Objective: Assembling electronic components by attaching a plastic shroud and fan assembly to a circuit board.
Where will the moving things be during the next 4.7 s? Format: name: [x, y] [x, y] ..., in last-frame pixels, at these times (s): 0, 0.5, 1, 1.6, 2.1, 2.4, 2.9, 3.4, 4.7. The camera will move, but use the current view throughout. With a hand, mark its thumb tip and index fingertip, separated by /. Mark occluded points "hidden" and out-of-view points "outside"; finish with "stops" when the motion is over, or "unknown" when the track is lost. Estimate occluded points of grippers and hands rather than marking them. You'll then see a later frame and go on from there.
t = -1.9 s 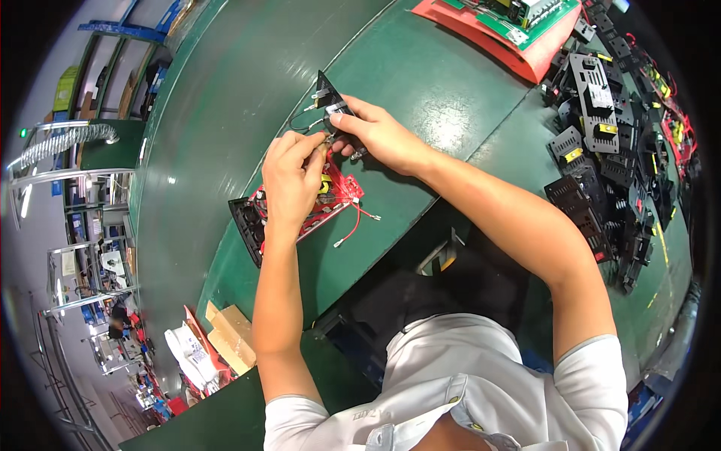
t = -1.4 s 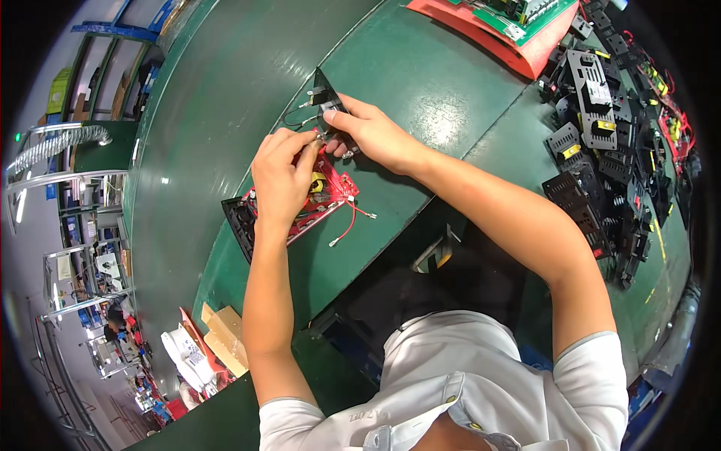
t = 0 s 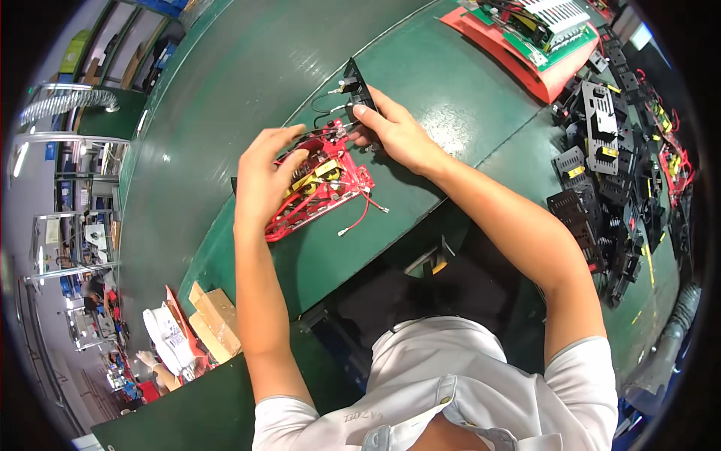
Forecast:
black plastic end panel: [359, 97] [358, 96] [359, 99] [359, 104] [362, 107] [363, 114] [373, 115] [361, 120] [361, 120]
left hand: [303, 151]/[301, 126] [314, 101]/[316, 94] [330, 102]/[332, 95] [323, 106]/[329, 93] [323, 106]/[327, 94] [329, 104]/[329, 97] [273, 107]/[268, 84] [358, 173]/[359, 170] [342, 150]/[350, 115]
right hand: [357, 105]/[349, 88] [354, 108]/[352, 83] [351, 118]/[350, 75] [351, 123]/[347, 77] [351, 123]/[346, 77] [350, 130]/[345, 84] [385, 99]/[383, 52] [406, 198]/[402, 182] [395, 133]/[396, 131]

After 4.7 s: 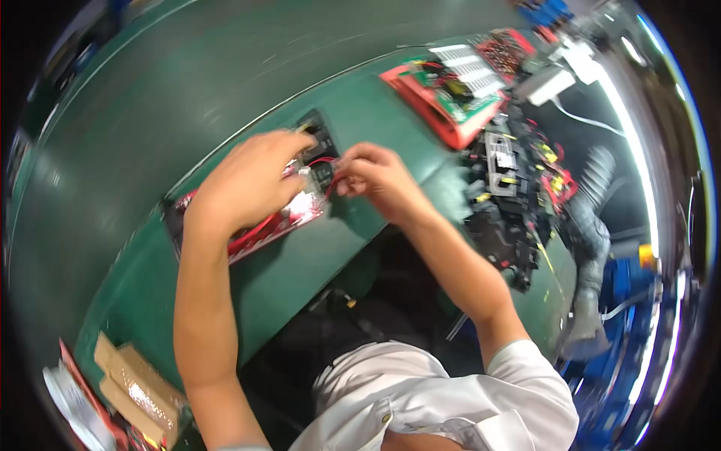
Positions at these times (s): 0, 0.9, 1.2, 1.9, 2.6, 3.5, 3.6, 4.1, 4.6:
black plastic end panel: [320, 144] [320, 144] [320, 144] [320, 144] [311, 131] stops
left hand: [297, 176]/[308, 143] [321, 150]/[323, 144] [316, 151]/[316, 146] [340, 180]/[337, 173] [303, 171]/[302, 160] [302, 174]/[303, 164] [302, 174]/[303, 164] [302, 175]/[299, 166] [308, 172]/[304, 165]
right hand: [342, 166]/[341, 165] [353, 169]/[353, 169] [359, 162]/[350, 166] [351, 174]/[349, 178] [322, 165]/[320, 147] [327, 166]/[322, 140] [329, 165]/[323, 139] [327, 172]/[321, 144] [327, 171]/[322, 143]

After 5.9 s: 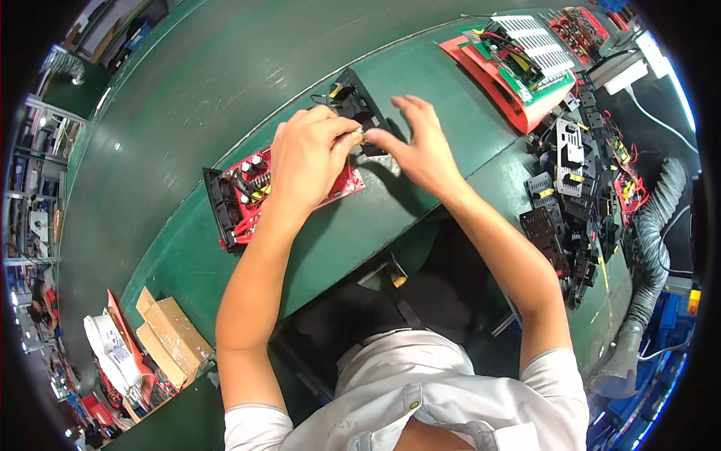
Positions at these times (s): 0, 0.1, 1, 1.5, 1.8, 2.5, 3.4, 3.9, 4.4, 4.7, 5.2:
black plastic end panel: [360, 108] [362, 112] [352, 103] [351, 101] [351, 105] [358, 108] [350, 95] stops
left hand: [352, 138]/[352, 124] [350, 141]/[351, 128] [348, 147]/[346, 135] [347, 145]/[346, 136] [349, 151]/[347, 144] [287, 127]/[285, 110] [268, 156]/[276, 140] [282, 143]/[288, 133] [278, 141]/[284, 127] [284, 150]/[280, 132] [293, 145]/[283, 114]
right hand: [371, 137]/[384, 112] [369, 148]/[383, 118] [368, 147]/[368, 116] [367, 148]/[367, 115] [367, 155]/[368, 116] [373, 148]/[374, 120] [397, 126]/[401, 99] [331, 131]/[325, 103] [298, 166]/[300, 165] [297, 122]/[300, 130] [293, 122]/[295, 127]

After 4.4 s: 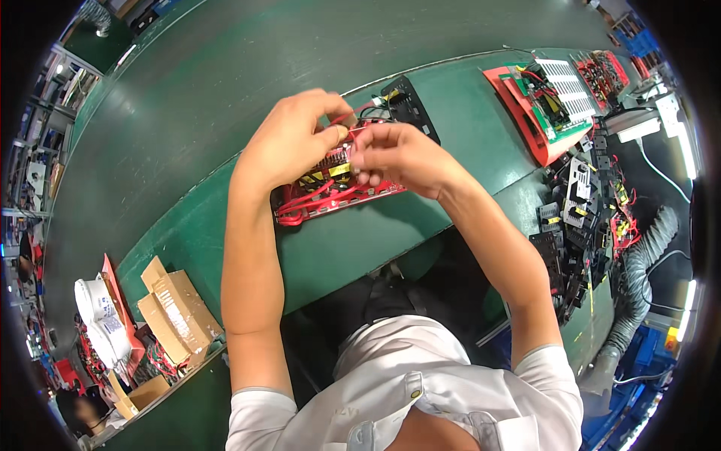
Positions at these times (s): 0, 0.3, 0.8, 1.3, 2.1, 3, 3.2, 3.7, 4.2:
left hand: [340, 132]/[345, 120] [343, 142]/[340, 123] [353, 138]/[345, 106] [340, 138]/[349, 108] [345, 147]/[356, 97] [346, 143]/[355, 100] [339, 149]/[349, 107] [331, 161]/[337, 118] [334, 166]/[335, 127]
right hand: [355, 159]/[356, 159] [360, 118]/[359, 126] [359, 117]/[356, 122] [364, 128]/[358, 129] [356, 124]/[357, 132] [361, 133]/[363, 137] [352, 139]/[355, 135] [341, 158]/[346, 152] [343, 161]/[347, 152]

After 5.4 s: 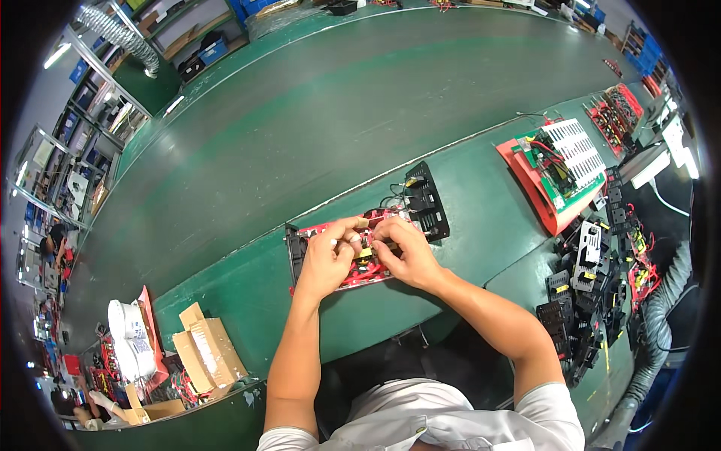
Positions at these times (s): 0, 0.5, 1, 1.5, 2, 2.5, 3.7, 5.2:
left hand: [343, 248]/[362, 223] [369, 248]/[370, 218] [362, 240]/[361, 211] [350, 242]/[350, 216] [340, 246]/[338, 218] [349, 245]/[351, 218] [360, 244]/[367, 220] [361, 241]/[364, 214]
right hand: [377, 244]/[380, 239] [379, 242]/[378, 236] [376, 235]/[375, 218] [409, 328]/[407, 325] [464, 304]/[470, 296] [444, 324]/[444, 317] [424, 376]/[428, 368] [498, 373]/[501, 370]

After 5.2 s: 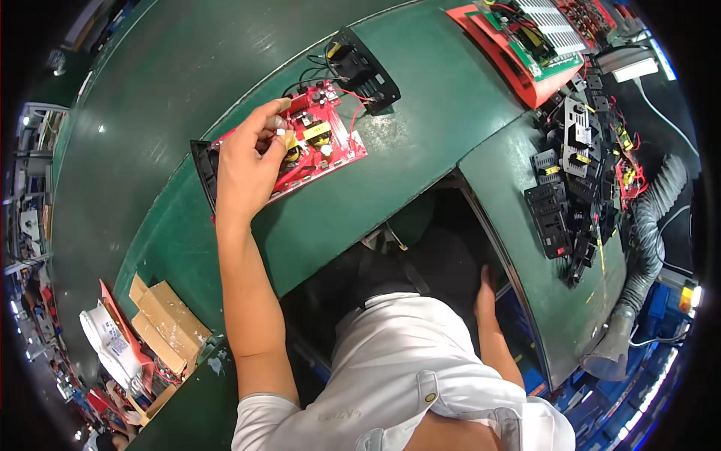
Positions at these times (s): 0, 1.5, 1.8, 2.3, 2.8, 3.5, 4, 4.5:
left hand: [286, 135]/[284, 102] [289, 133]/[284, 101] [291, 135]/[286, 103] [283, 129]/[271, 90] [287, 133]/[273, 88] [286, 135]/[274, 91] [288, 133]/[295, 114] [280, 135]/[289, 119]
right hand: [485, 270]/[486, 266] [469, 307]/[456, 310] [460, 316]/[455, 315] [456, 228]/[446, 203] [293, 112]/[305, 122] [290, 108]/[302, 117] [317, 97]/[327, 98] [313, 102]/[326, 104]

